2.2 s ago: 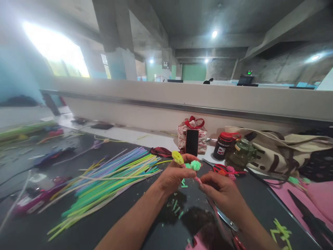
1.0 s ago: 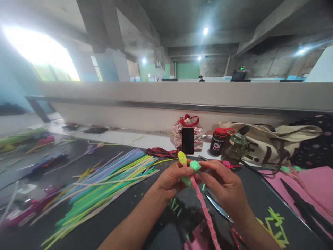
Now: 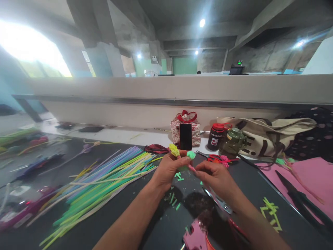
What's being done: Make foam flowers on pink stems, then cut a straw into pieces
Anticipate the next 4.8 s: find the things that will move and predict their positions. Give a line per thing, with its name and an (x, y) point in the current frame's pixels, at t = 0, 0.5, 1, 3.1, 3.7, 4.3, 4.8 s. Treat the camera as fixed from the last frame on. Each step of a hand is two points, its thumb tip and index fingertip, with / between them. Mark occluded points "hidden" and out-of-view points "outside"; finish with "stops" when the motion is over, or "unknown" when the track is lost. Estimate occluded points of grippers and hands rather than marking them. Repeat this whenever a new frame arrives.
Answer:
yellow and green flower on pink stem: (190, 165) (210, 153) (215, 151) hidden (212, 158) stops
left hand: (190, 159)/(190, 155) (185, 156)/(185, 154) (187, 158)/(187, 157) (190, 160)/(190, 161) (191, 162)/(192, 162) (190, 161)/(191, 163) (178, 150)/(178, 149)
right hand: (196, 171)/(195, 174) (215, 155)/(215, 157) (217, 155)/(218, 153) unknown

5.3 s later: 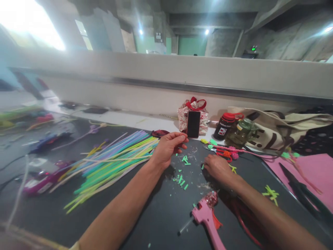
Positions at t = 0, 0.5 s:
left hand: (186, 138)/(187, 138) (173, 160)/(174, 157)
right hand: (206, 166)/(206, 168) (191, 159)/(190, 156)

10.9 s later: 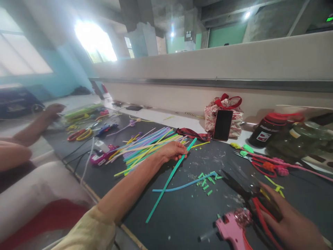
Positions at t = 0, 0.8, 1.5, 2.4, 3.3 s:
scissors with red and yellow handles: (249, 197) (253, 198) (256, 198) (261, 199) (266, 199)
blue pipe cleaner: (185, 185) (187, 183) (179, 160) (173, 167) (173, 167)
teal green pipe cleaner: (171, 177) (175, 195) (167, 181) (186, 165) (186, 165)
small green pipe cleaner clippings: (208, 181) (208, 181) (208, 181) (218, 176) hidden
left hand: (189, 154)/(186, 154) (195, 183)/(194, 182) (184, 161)/(182, 154) (211, 177)/(213, 178) (228, 181)/(231, 180)

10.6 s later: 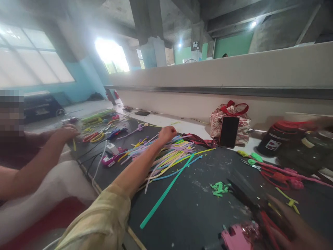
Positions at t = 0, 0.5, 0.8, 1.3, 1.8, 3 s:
scissors with red and yellow handles: hidden (259, 209) (263, 207) (286, 193) (288, 193) (283, 200)
beige pipe cleaner: (155, 151) (179, 196) (186, 205) (206, 186) (216, 192) (204, 192)
left hand: (175, 134)/(175, 133) (212, 168)/(208, 165) (223, 181)/(220, 180) (240, 182)/(237, 181) (247, 184)/(245, 184) (234, 172)/(236, 180)

